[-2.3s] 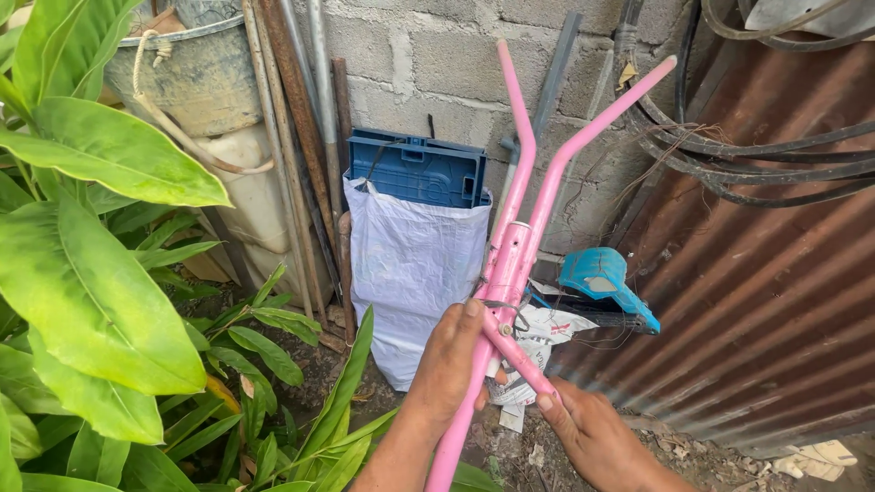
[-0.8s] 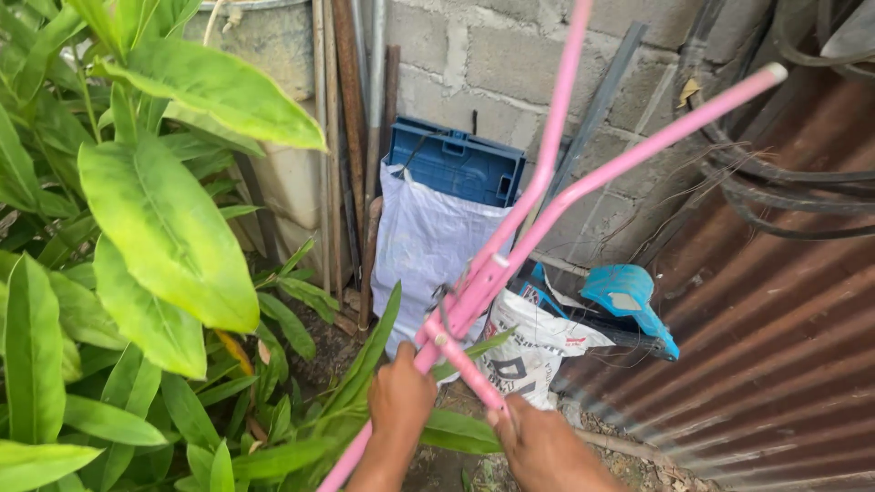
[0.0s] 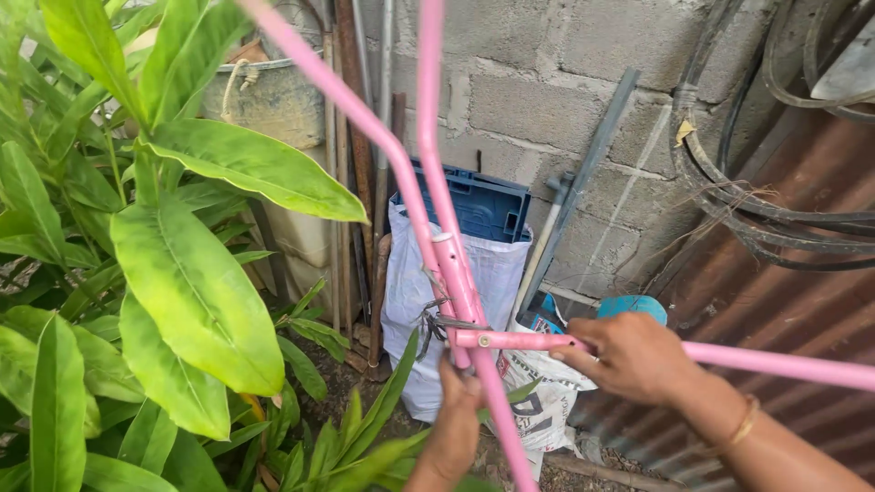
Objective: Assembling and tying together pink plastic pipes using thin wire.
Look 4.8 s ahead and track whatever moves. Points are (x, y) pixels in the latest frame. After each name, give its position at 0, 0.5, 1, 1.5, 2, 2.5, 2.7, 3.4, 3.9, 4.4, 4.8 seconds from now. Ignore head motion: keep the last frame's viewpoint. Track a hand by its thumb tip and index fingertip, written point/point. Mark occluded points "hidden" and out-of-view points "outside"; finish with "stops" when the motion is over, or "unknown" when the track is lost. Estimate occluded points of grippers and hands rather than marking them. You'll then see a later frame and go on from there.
tied bundle of bent pink pipes: (453, 267) (461, 325) (450, 277) (469, 382) (468, 392) (478, 432) (484, 429) (475, 419) (485, 419) (473, 436) (465, 433)
single bent pink pipe: (656, 350) (697, 446) (711, 458) outside outside outside (698, 441) (692, 413) (746, 419) (653, 402) (615, 395)
left hand: (467, 379)/(458, 342) (452, 276)/(454, 282) (447, 225)/(464, 221) (496, 352)/(487, 367) (482, 340)/(479, 361) (489, 385)/(488, 405) (497, 384)/(495, 400) (484, 399)/(485, 396) (491, 405)/(492, 399) (478, 418)/(480, 411) (470, 419)/(471, 412)
right hand: (556, 354)/(569, 347) (604, 428)/(631, 444) (655, 441)/(663, 446) outside outside outside (657, 457)/(694, 458) (679, 428)/(705, 411) (739, 431)/(767, 432) (649, 414)/(643, 421) (613, 386)/(600, 397)

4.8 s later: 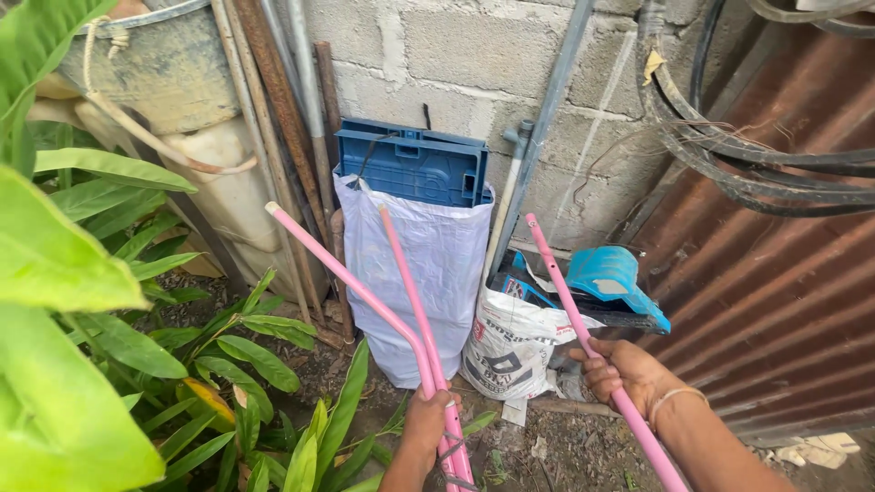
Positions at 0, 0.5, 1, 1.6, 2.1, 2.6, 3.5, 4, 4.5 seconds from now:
tied bundle of bent pink pipes: (443, 405) (448, 406) (460, 396) (469, 402) (474, 407) (462, 382) (453, 414) (452, 412) (411, 358)
single bent pink pipe: (592, 350) (605, 330) (625, 417) (628, 419) (524, 322) (517, 289) (545, 231) (564, 185) (536, 193)
left hand: (446, 391)/(448, 382) (450, 389)/(454, 382) (451, 333)/(446, 319) (450, 327)/(464, 331) (471, 342)/(481, 345) (470, 350)/(460, 319) (449, 358)/(452, 348) (444, 360)/(442, 347) (401, 305)/(400, 295)
right hand: (590, 341)/(577, 354) (599, 340)/(609, 347) (622, 434)/(621, 411) (624, 438)/(614, 447) (503, 346)/(508, 334) (504, 312)/(504, 313) (544, 243)/(539, 236) (549, 202)/(551, 194) (529, 205)/(528, 199)

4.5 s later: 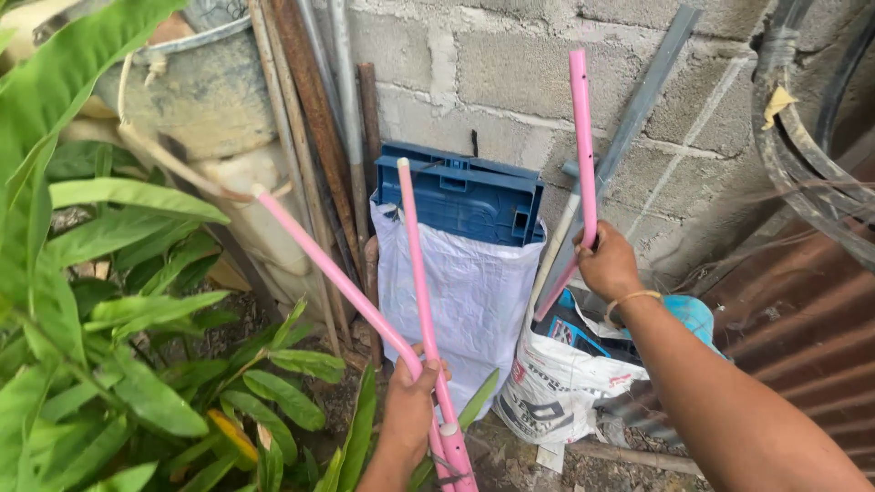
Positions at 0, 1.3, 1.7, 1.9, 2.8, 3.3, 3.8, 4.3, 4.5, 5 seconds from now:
tied bundle of bent pink pipes: (446, 424) (422, 395) (424, 394) (425, 396) (426, 405) (422, 402) (419, 399) (419, 398) (421, 397) (434, 404)
single bent pink pipe: (589, 235) (559, 273) (555, 283) (543, 294) (549, 279) (560, 274) (554, 270) (533, 307) stops
long gray metal channel: (622, 141) (622, 141) (622, 141) (622, 141) (622, 141) (622, 141) (648, 138) (616, 146) (612, 137) (601, 157)
left hand: (435, 362)/(435, 347) (419, 363)/(416, 352) (421, 363)/(417, 351) (422, 357)/(417, 351) (422, 367)/(421, 355) (419, 374)/(416, 364) (414, 380)/(412, 367) (415, 372)/(412, 363) (417, 372)/(413, 362) (426, 367)/(432, 358)
right hand: (581, 248)/(580, 240) (550, 244)/(555, 232) (552, 262)/(555, 259) (540, 287)/(538, 284) (546, 248)/(556, 241) (545, 219)/(553, 219) (553, 215)/(551, 191) (583, 231)/(591, 231) (578, 228)/(589, 226) (550, 269)/(559, 257)

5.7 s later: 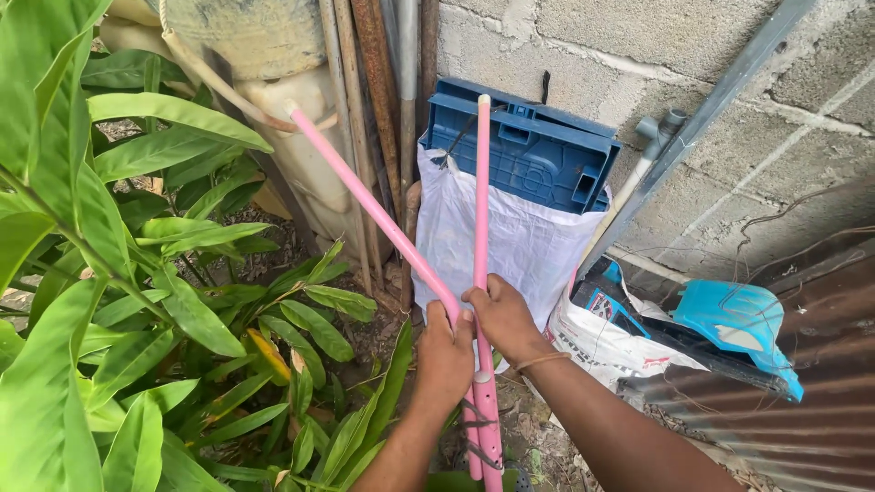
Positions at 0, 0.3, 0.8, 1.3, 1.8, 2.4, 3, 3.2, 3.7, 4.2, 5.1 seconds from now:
tied bundle of bent pink pipes: (479, 372) (465, 383) (427, 383) (412, 387) (427, 394) (479, 448) outside outside outside (457, 431) (596, 439)
left hand: (465, 313)/(453, 317) (432, 293)/(433, 302) (402, 250)/(412, 276) (388, 259)/(391, 280) (417, 276)/(415, 287) (421, 272)/(437, 289) (488, 336)/(504, 378) (493, 354)/(507, 411) outside/(560, 412) (504, 391)/(480, 381) (661, 439)/(614, 387)
right hand: (471, 293)/(469, 300) (454, 287)/(453, 303) (443, 224)/(426, 261) (372, 277)/(372, 291) (390, 303)/(391, 305) (541, 258)/(523, 293) (576, 292)/(529, 302) (572, 324)/(490, 320) (525, 296)/(520, 325) (534, 178)/(518, 207) (855, 246)/(771, 269)

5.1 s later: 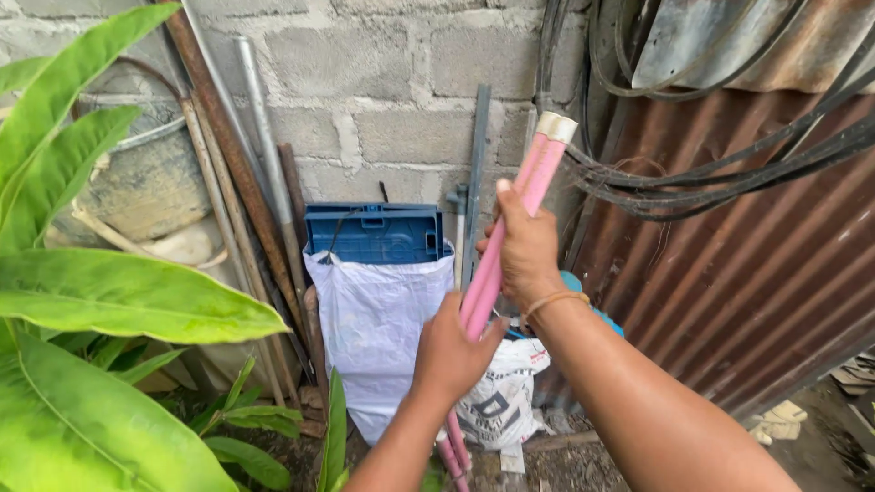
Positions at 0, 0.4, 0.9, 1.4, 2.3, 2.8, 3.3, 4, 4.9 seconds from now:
tied bundle of bent pink pipes: (468, 335) (414, 373) (465, 386) (484, 358) (473, 325) (492, 323) (553, 335) (565, 342) (526, 345)
left hand: (499, 320)/(471, 310) (434, 245)/(415, 254) (456, 273)/(446, 282) (369, 209)/(379, 239) (324, 269)/(330, 274) (350, 276)/(358, 283) (453, 334)/(429, 331) (459, 336)/(425, 338) (456, 326)/(446, 325)
right hand: (503, 184)/(497, 211) (453, 357)/(445, 334) (447, 415)/(471, 414) (524, 408)/(496, 398) (614, 419)/(626, 420) (643, 415)/(660, 421) (733, 423)/(765, 430) (748, 446)/(799, 456) (686, 429)/(690, 424)

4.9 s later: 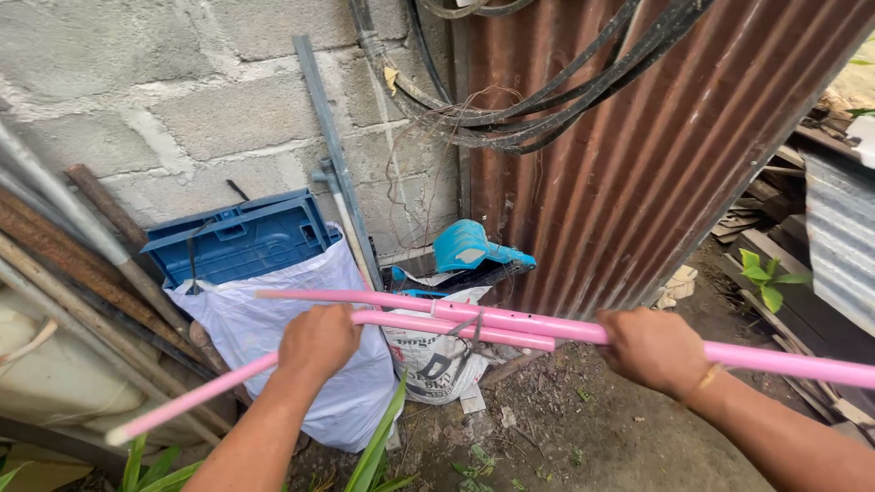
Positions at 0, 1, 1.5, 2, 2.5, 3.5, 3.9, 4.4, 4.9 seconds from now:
tied bundle of bent pink pipes: (437, 316) (481, 372) (509, 365) (508, 360) (511, 359) (510, 365) (490, 363) (458, 416) (456, 441)
small piece of thin wire: hidden hidden hidden (533, 362) (531, 362) (528, 370) (523, 363) (436, 299) (402, 249)
left hand: (359, 321)/(350, 322) (507, 415)/(514, 337) (537, 397)/(501, 362) (531, 379)/(488, 354) (531, 387)/(491, 362) (522, 397)/(485, 364) (504, 390)/(464, 361) (474, 444)/(436, 416) (447, 461)/(426, 442)
right hand: (601, 346)/(604, 338) (624, 352)/(634, 342) (584, 316)/(581, 287) (541, 371)/(541, 372) (532, 367)/(540, 384) (531, 383)/(544, 379) (530, 376)/(535, 364) (441, 305)/(449, 307) (402, 249)/(410, 245)

